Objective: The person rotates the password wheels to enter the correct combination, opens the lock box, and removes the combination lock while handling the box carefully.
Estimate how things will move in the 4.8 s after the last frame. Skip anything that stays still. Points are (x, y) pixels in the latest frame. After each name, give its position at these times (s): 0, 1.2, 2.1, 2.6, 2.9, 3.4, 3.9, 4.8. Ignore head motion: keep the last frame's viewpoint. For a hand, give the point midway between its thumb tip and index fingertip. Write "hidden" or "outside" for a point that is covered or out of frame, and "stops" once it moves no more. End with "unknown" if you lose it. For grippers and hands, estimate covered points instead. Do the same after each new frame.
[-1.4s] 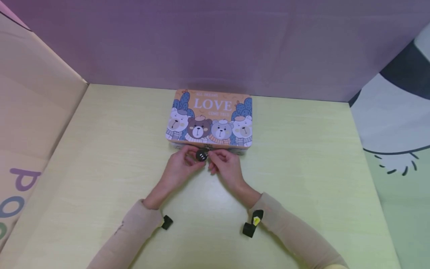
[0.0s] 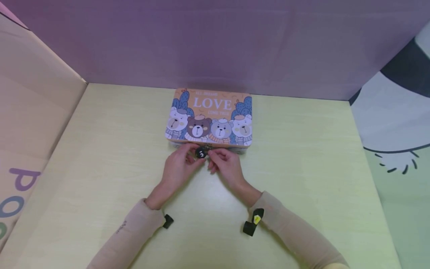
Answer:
small black combination padlock: (202, 152) (202, 152) (202, 152) (201, 153) (201, 154) (199, 156) (197, 158) (190, 162)
left hand: (202, 154) (203, 154) (203, 153) (203, 154) (203, 155) (201, 157) (198, 158) (192, 163)
right hand: (209, 154) (210, 154) (210, 154) (210, 155) (210, 156) (208, 158) (205, 160) (199, 163)

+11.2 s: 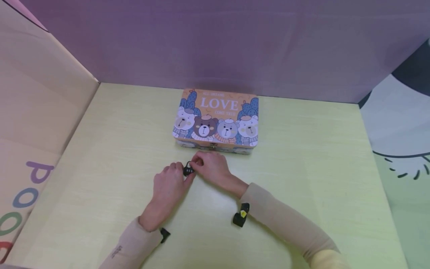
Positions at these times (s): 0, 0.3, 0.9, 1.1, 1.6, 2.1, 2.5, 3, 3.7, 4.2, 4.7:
left hand: (188, 174) (188, 174) (189, 174) (189, 174) (188, 171) (182, 165) (177, 158) (173, 152) (167, 147) (162, 139) (160, 126)
right hand: (192, 163) (192, 163) (192, 163) (192, 163) (193, 163) (195, 166) (201, 168) (210, 169) (226, 168) (241, 168) (261, 161)

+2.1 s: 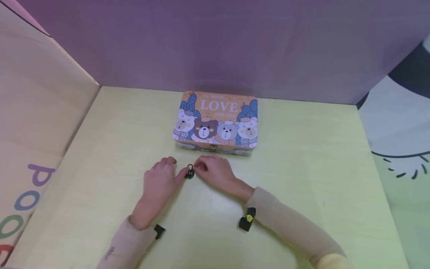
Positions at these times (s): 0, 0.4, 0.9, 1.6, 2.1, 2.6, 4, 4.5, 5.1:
left hand: (182, 167) (177, 160) (173, 154) (168, 149) (163, 141) (161, 128) (159, 120) (159, 120) unknown
right hand: (195, 168) (201, 170) (210, 170) (226, 169) (241, 169) (260, 162) (301, 133) stops

